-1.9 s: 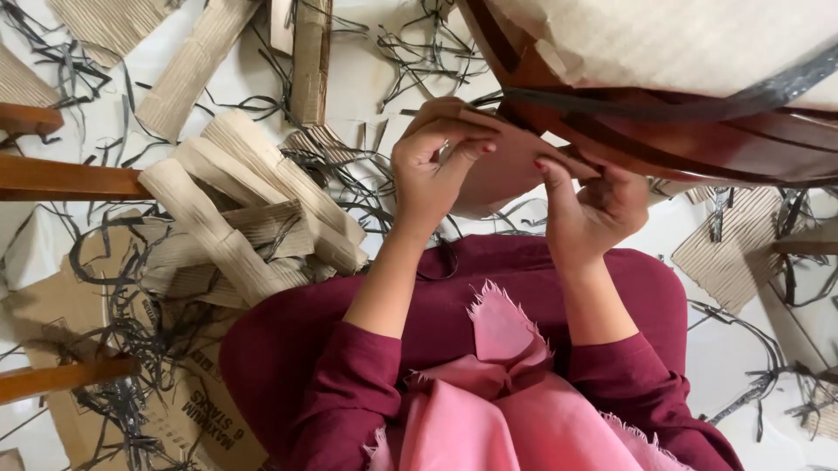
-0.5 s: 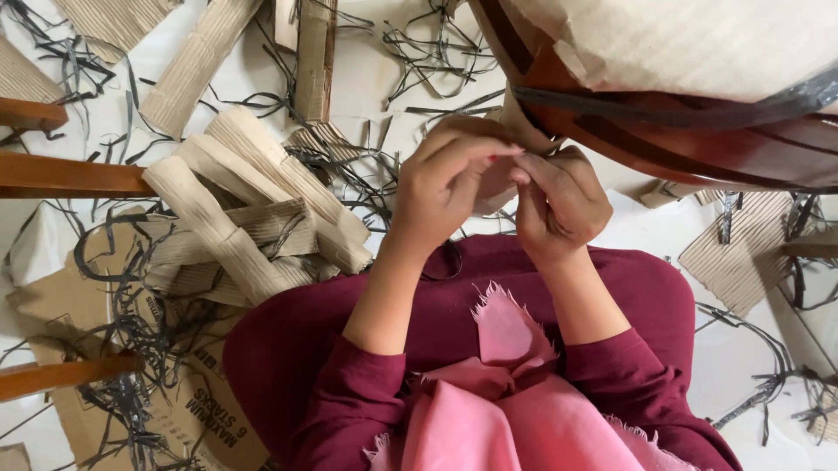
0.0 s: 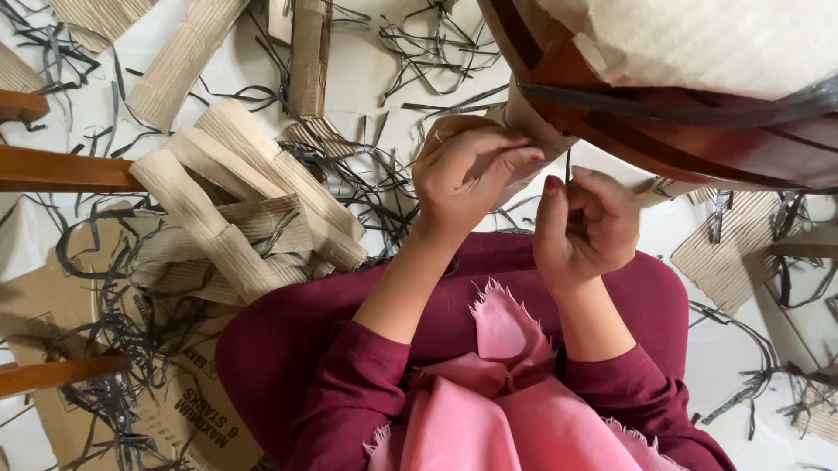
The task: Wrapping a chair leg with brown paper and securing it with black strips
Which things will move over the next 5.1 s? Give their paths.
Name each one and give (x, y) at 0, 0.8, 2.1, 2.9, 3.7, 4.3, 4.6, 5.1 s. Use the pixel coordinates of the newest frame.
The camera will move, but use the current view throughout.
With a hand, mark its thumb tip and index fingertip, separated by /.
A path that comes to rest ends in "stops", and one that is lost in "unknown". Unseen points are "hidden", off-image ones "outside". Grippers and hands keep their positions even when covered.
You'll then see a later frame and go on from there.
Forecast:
brown paper sheet: (526, 144) (531, 124) (523, 129) (520, 129) (487, 140) (605, 215) (685, 243) (685, 243)
black plastic strip: (568, 162) (538, 176) (526, 155) (536, 157) (512, 162) (598, 223) (607, 236) (606, 244)
left hand: (536, 146)/(520, 140) (539, 181)/(556, 160) (543, 151)/(527, 160) (533, 160)/(523, 152) (497, 170)/(499, 91) (595, 222)/(582, 163) (606, 244)/(576, 209) (611, 254)/(598, 252)
right hand: (553, 184)/(579, 173) (515, 199)/(529, 188) (532, 177)/(547, 173) (559, 159)/(532, 170) (540, 162)/(525, 168) (618, 228)/(612, 233) (622, 238)/(619, 243) (617, 243)/(618, 248)

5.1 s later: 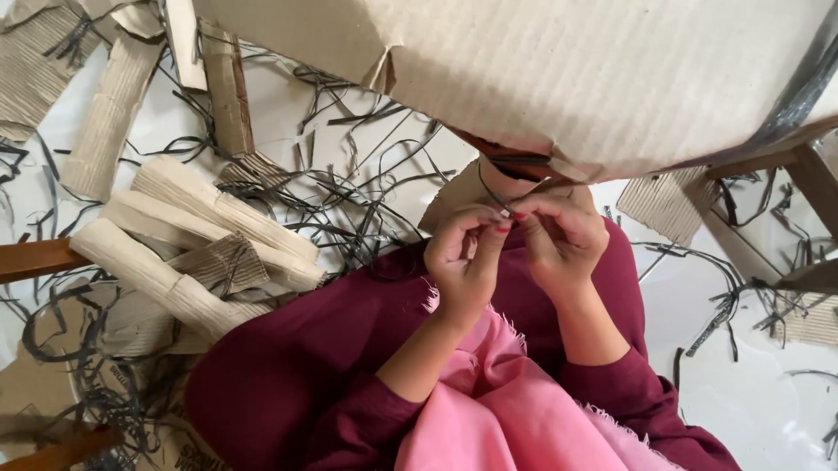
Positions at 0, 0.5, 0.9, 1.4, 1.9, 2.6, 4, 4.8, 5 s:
black plastic strip: (507, 211) (514, 196) (517, 196) (525, 196) (533, 213) (519, 202) (508, 199) (496, 189) (496, 189)
left hand: (510, 218)/(501, 220) (472, 192)/(478, 195) (511, 212)/(491, 198) (515, 195)/(511, 193) (517, 195)/(520, 211) (510, 198)/(512, 191) (489, 213)/(472, 178) (468, 196)/(437, 188) (390, 255)/(386, 231)
right hand: (518, 207)/(520, 211) (533, 190)/(551, 227) (534, 190)/(562, 230) (532, 195)/(561, 227) (529, 222)/(553, 236) (535, 202)/(527, 213) (513, 202)/(513, 206) (523, 209)/(550, 203) (468, 281)/(467, 260)

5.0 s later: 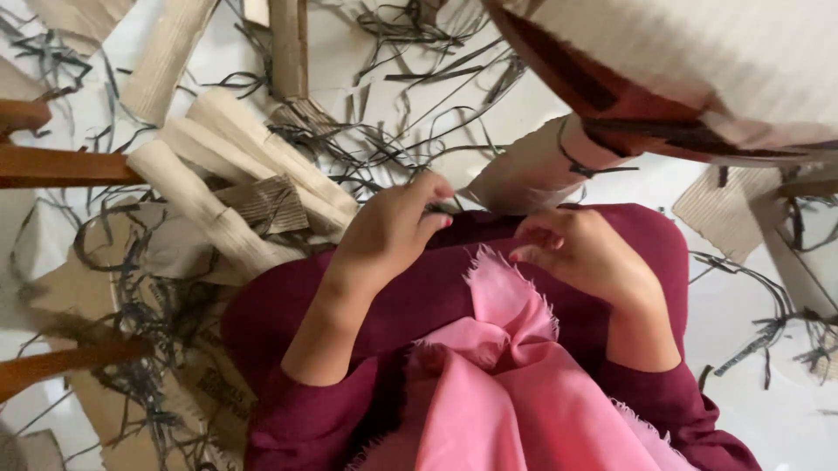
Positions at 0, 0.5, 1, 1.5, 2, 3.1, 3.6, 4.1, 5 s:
black plastic strip: hidden (441, 184) (425, 170) (557, 270) (474, 323) (609, 157) (553, 135) (504, 115) (522, 194)
left hand: (445, 218)/(445, 193) (437, 271)/(441, 268) (426, 259)/(429, 257) (481, 335)/(478, 293) (478, 347)/(488, 311) (479, 163)/(486, 145) (529, 81)/(527, 80) (493, 116)/(492, 123) (506, 204)/(508, 200)
right hand: (518, 258)/(519, 237) (451, 197)/(453, 190) (425, 179)/(428, 177) (574, 301)/(570, 295) (501, 339)/(498, 325) (686, 175)/(689, 171) (580, 102)/(572, 111) (589, 143)/(586, 131) (547, 200)/(539, 198)

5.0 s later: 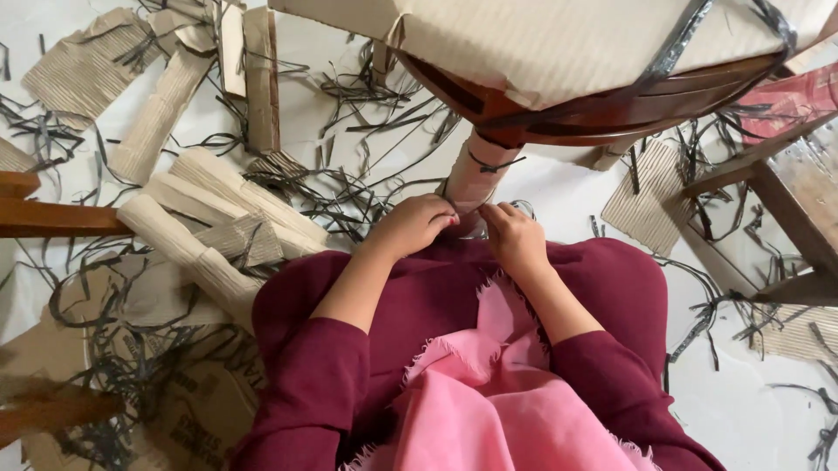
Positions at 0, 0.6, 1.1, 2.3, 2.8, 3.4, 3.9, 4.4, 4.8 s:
left hand: (453, 220)/(455, 218) (462, 225)/(478, 219) (454, 219)/(478, 213) (469, 226)/(467, 226) (465, 225)/(463, 230) (451, 217)/(443, 213) (430, 186)/(427, 189) (433, 164)/(430, 161) (455, 189)/(448, 186)
right hand: (488, 216)/(482, 214) (487, 250)/(471, 239) (477, 222)/(487, 208) (477, 223)/(472, 217) (475, 224)/(494, 204) (476, 227)/(479, 225) (484, 237)/(465, 235) (508, 211)/(487, 213) (497, 214)/(485, 217)

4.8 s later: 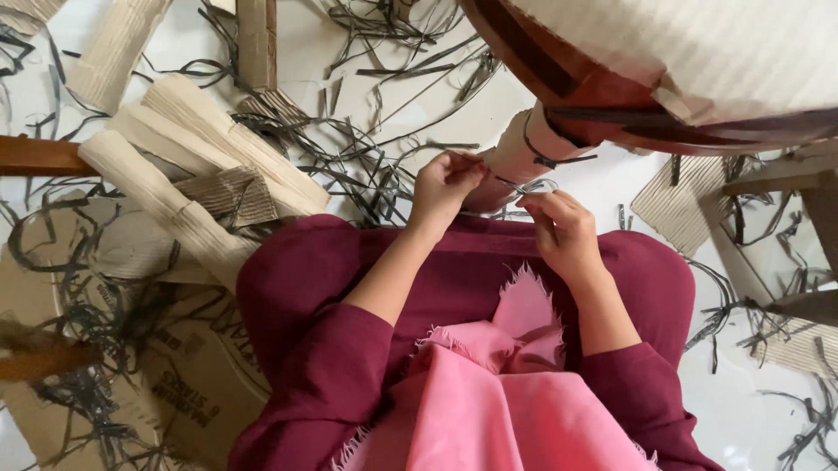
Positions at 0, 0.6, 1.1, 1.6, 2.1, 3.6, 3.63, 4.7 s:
left hand: (487, 168)/(479, 162) (494, 179)/(482, 185) (515, 196)/(509, 186) (505, 191)/(508, 186) (503, 183)/(493, 176) (478, 189)/(464, 185) (477, 188)/(463, 186) (480, 289)/(475, 292)
right hand: (534, 205)/(520, 207) (537, 218)/(527, 216) (534, 240)/(509, 242) (519, 199)/(534, 185) (517, 195)/(502, 200) (541, 185)/(544, 187) (542, 184)/(545, 186) (421, 217)/(417, 209)

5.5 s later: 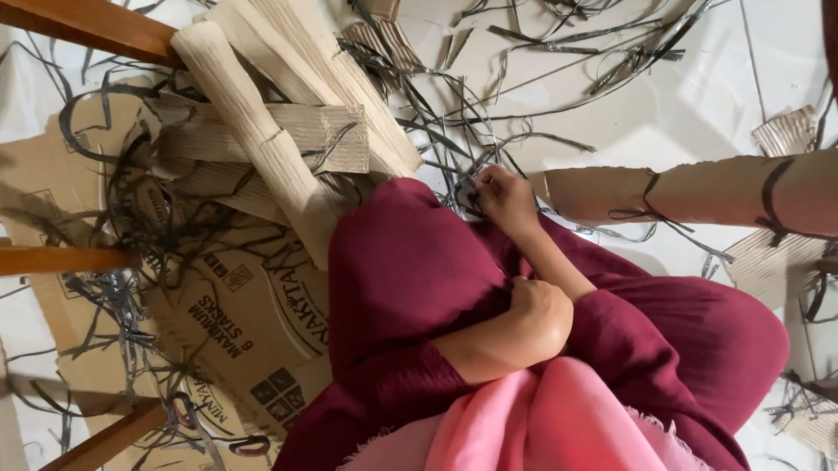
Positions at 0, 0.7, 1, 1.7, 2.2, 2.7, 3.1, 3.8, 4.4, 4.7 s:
black plastic strip: (474, 187) (615, 252) (636, 262) (650, 262) (665, 277) (698, 221) (664, 193) (632, 190) stops
left hand: (565, 319)/(546, 296) (632, 309)/(600, 254) (619, 238)/(627, 238) (576, 212)/(586, 213) (592, 221)/(578, 193) (627, 223)/(606, 183) (581, 213)/(591, 171) (568, 161)/(574, 161) (569, 162)/(583, 145) (560, 167)/(569, 146)
right hand: (480, 184)/(480, 181) (639, 266)/(633, 261) (664, 286)/(656, 275) (727, 289)/(719, 290) (716, 326)/(696, 309) (709, 258)/(708, 251) (693, 201)/(691, 195) (647, 193)/(641, 191) (652, 182)/(647, 185) (643, 184)/(640, 181)

